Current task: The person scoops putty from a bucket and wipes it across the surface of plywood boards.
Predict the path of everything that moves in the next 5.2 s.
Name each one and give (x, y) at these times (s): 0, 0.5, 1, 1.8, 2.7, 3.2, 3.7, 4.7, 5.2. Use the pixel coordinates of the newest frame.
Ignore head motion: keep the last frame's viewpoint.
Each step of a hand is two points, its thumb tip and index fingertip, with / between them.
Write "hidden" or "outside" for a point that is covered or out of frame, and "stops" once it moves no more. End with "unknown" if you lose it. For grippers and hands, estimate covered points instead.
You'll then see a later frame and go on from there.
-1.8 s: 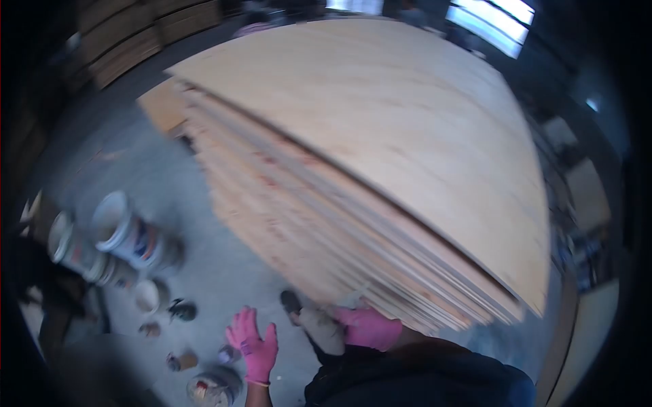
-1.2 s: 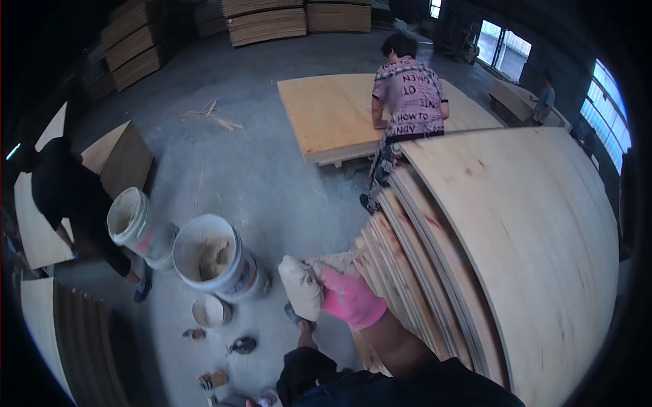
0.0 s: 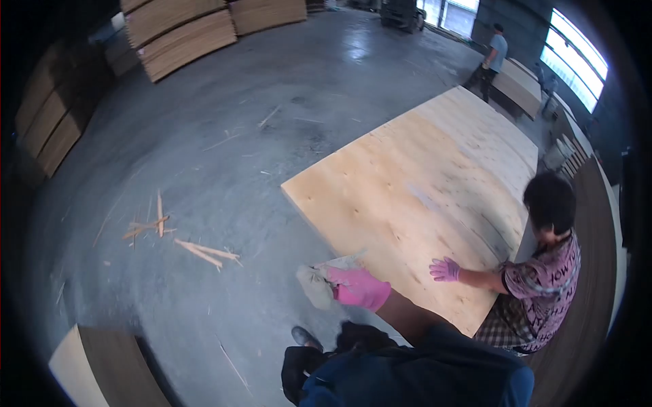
putty scraper: (324, 278) (281, 109) (320, 88) (409, 182) (389, 127) (410, 113) (460, 142) (432, 104) (450, 99)
left hand: (265, 396)/(269, 397) (191, 174)/(191, 175) (246, 111)/(247, 113) (360, 103)/(361, 105) (388, 98)/(388, 101) (435, 104)/(439, 106) (447, 119)/(458, 117) (453, 107)/(463, 106) (458, 103)/(468, 105)
right hand: (318, 264)/(306, 259) (281, 106)/(278, 109) (326, 86)/(327, 88) (411, 180)/(411, 185) (387, 126)/(389, 128) (408, 112)/(410, 114) (462, 142)/(462, 145) (430, 103)/(432, 105) (450, 99)/(450, 101)

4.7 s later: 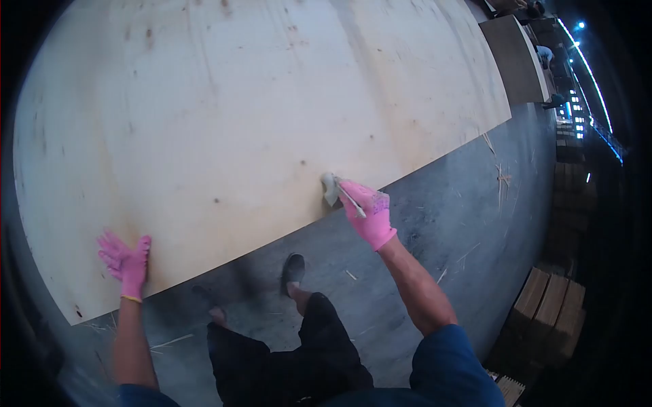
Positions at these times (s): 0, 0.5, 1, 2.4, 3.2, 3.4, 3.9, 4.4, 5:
putty scraper: (338, 191) (171, 248) (119, 50) (140, 209) (71, 321) (58, 316) (25, 270) (55, 271) (174, 262)
left hand: (143, 239)/(104, 230) (121, 243)/(86, 219) (61, 241)/(38, 228) (107, 364)/(100, 354) (86, 379)/(83, 372) unknown
right hand: (345, 197)/(342, 185) (172, 245)/(178, 236) (115, 41)/(130, 35) (141, 212)/(147, 203) (77, 328)/(66, 315) (60, 321)/(59, 312) (20, 255)/(23, 249) unknown

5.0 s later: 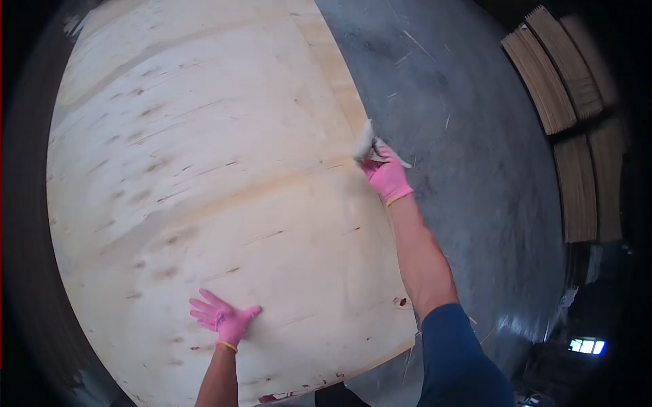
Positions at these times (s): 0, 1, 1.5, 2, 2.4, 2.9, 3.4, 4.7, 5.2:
putty scraper: (373, 150) (227, 392) hidden hidden hidden hidden hidden hidden hidden
plywood sheet: (204, 163) (204, 163) (204, 163) (204, 163) (204, 163) (204, 163) (204, 163) (57, 336) hidden
left hand: (257, 312)/(199, 293) outside/(222, 402) unknown
right hand: (375, 148)/(370, 149) (232, 393)/(225, 387) unknown

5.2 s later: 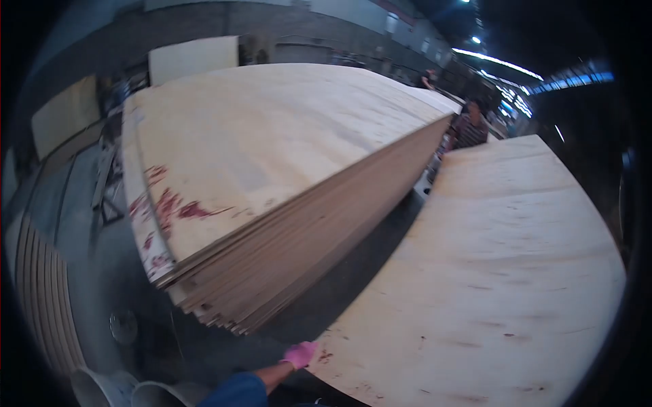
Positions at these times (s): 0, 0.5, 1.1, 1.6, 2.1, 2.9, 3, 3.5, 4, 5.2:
putty scraper: hidden hidden hidden hidden hidden outside outside outside (175, 399) (97, 142)
plywood sheet: (499, 265) (371, 128) (204, 133) (193, 120) (283, 111) stops
left hand: (314, 352)/(312, 349) (262, 338)/(274, 351) (212, 336)/(224, 343) (156, 299)/(163, 292) (152, 291)/(167, 289) (151, 366)/(168, 367) (148, 378)/(166, 379) (149, 383)/(155, 381) (150, 383)/(157, 384) (88, 123)/(102, 116)
right hand: (478, 292)/(469, 277) outside (312, 232)/(327, 214) (212, 229)/(231, 227) (214, 374)/(239, 374) outside outside (168, 405)/(169, 405) (168, 393)/(168, 392) (97, 142)/(102, 139)

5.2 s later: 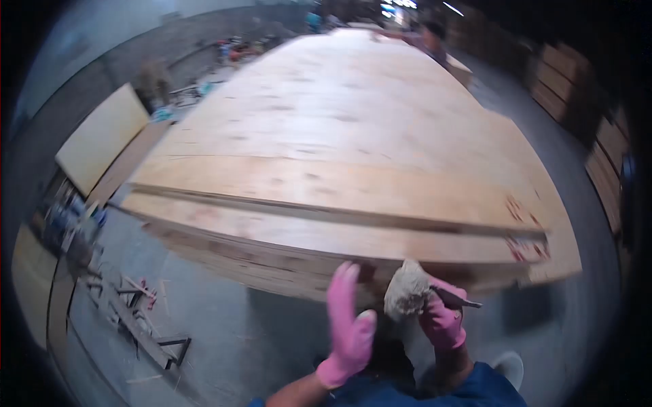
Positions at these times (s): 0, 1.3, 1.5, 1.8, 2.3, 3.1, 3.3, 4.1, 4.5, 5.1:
putty scraper: (426, 292) (165, 147) (167, 154) (160, 138) (289, 174) (183, 166) (204, 164) (146, 147) (195, 85) (216, 88)
left hand: (367, 312)/(351, 267) (131, 147)/(136, 131) (155, 125)/(161, 109) (209, 100)/(222, 90) (243, 92)/(252, 82) (249, 84)/(257, 78) (248, 84)/(255, 77) (244, 85)/(253, 77) (267, 65)/(274, 61) (269, 64)/(276, 59)
right hand: (417, 296)/(411, 282) (164, 149)/(171, 137) (167, 147)/(176, 142) (159, 138)/(167, 135) (297, 152)/(310, 161) (172, 165)/(178, 172) (201, 153)/(205, 168) (143, 147)/(146, 148) (195, 83)/(199, 86) (214, 87)/(215, 91)

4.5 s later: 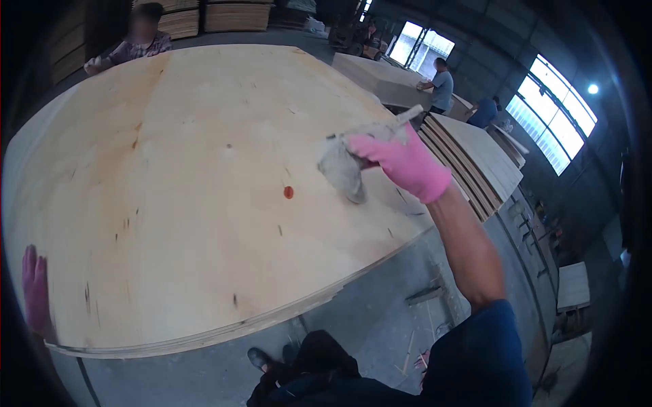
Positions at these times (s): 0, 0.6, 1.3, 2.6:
putty scraper: (359, 148) (279, 178) (154, 62) (92, 226)
right hand: (356, 146)/(347, 145) (278, 184)/(288, 179) (158, 51)/(156, 52) (82, 227)/(99, 212)

